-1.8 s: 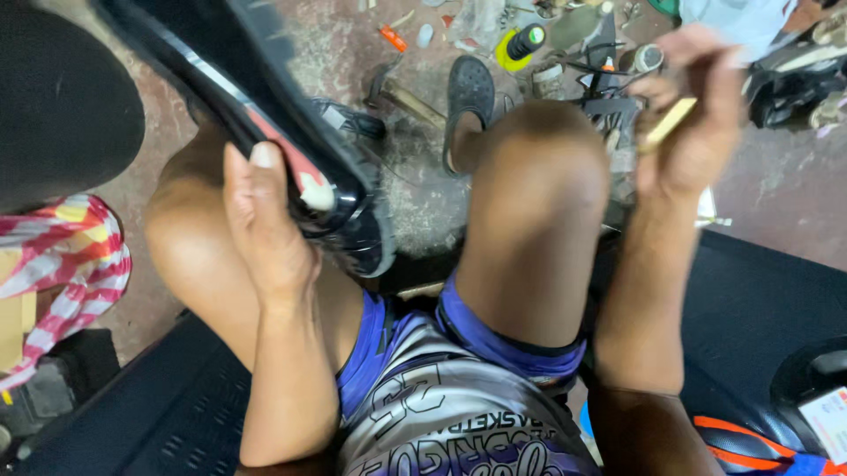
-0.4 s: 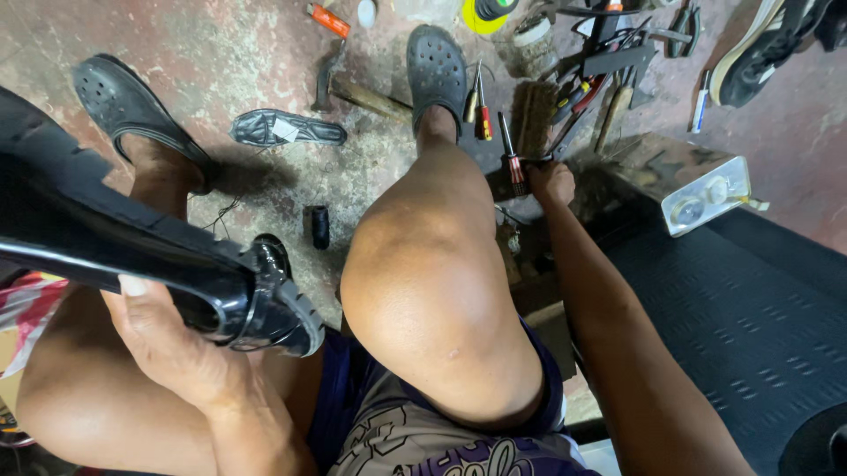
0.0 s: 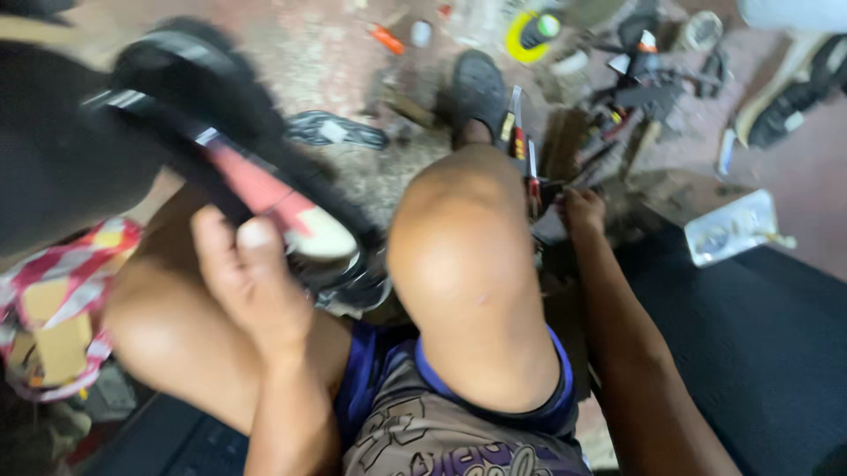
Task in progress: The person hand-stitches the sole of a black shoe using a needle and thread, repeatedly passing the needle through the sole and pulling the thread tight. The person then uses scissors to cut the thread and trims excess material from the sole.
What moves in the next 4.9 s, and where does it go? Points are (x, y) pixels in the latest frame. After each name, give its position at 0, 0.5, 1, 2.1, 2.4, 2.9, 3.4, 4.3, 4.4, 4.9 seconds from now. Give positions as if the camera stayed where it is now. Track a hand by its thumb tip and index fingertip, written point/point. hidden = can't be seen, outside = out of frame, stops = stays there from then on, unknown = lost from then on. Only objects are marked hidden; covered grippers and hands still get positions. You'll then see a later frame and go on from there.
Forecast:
black patent shoe with pink insole: (238, 159) (300, 282) (305, 351) (291, 329) (286, 332) (285, 337) (290, 336) (255, 364) (261, 410) (326, 329)
large metal scissors: (582, 175) (592, 190) (540, 253) (392, 390) (383, 371) (371, 371) (380, 369) outside (471, 458) (501, 318)
left hand: (252, 220)/(253, 206) (267, 328)/(246, 296) (275, 358)/(232, 334) (286, 350)/(271, 345) (284, 353)/(271, 351) (273, 359)/(264, 352) (271, 357)/(266, 352) (263, 418)/(240, 391) (248, 451)/(233, 432) (138, 402)/(87, 374)
right hand: (564, 175)/(562, 181) (595, 187)/(585, 189) (580, 331)/(546, 336) (443, 467)/(436, 453) (431, 446)/(430, 439) (420, 445)/(424, 436) (418, 460)/(420, 432) outside/(415, 396) outside/(405, 330) (414, 347)/(424, 294)

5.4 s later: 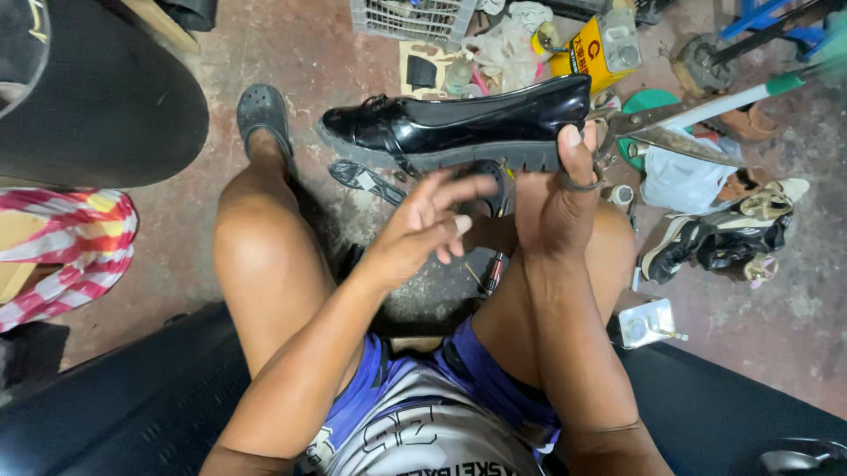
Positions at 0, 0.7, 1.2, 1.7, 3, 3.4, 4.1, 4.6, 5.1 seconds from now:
black patent shoe with pink insole: (463, 128) (410, 161) (349, 181) (311, 192) (321, 162) (325, 156) (292, 173) (364, 129) (424, 92)
large metal scissors: (629, 128) (518, 106) (466, 91) (384, 195) (360, 258) (362, 260) (714, 227) (526, 284) (530, 239)
left hand: (450, 221)/(447, 192) (350, 208)/(350, 207) (242, 182)/(266, 182) (199, 181)/(226, 181) (224, 185)/(247, 190) (228, 183)/(248, 190) (256, 189)/(242, 178) (340, 109)/(324, 110) (409, 103)/(396, 102)
right hand: (566, 142)/(568, 112) (464, 140)/(457, 115) (427, 121)/(420, 110) (445, 259)/(422, 271) (434, 282)/(417, 325) (442, 286)/(424, 324) (746, 247)/(701, 230) (526, 266)/(526, 283) (523, 249)/(534, 254)

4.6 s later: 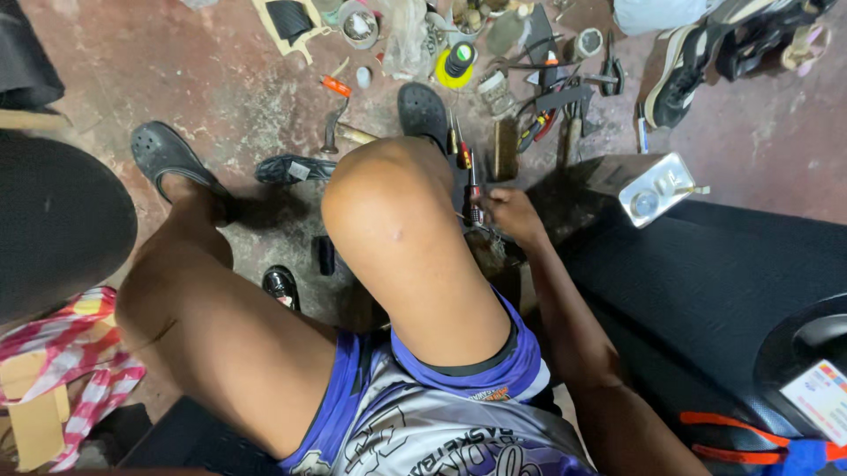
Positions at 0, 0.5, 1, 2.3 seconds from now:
black patent shoe with pink insole: (138, 231) (182, 130) (146, 108) (112, 246)
large metal scissors: (487, 212) (482, 143) (462, 150) hidden
left hand: (52, 269)/(31, 286) (165, 166)/(145, 179) (160, 157)/(151, 161) (150, 300)/(155, 302)
right hand: (477, 195)/(487, 210) (478, 161)/(493, 159) (462, 164)/(463, 172) (312, 105)/(317, 104)

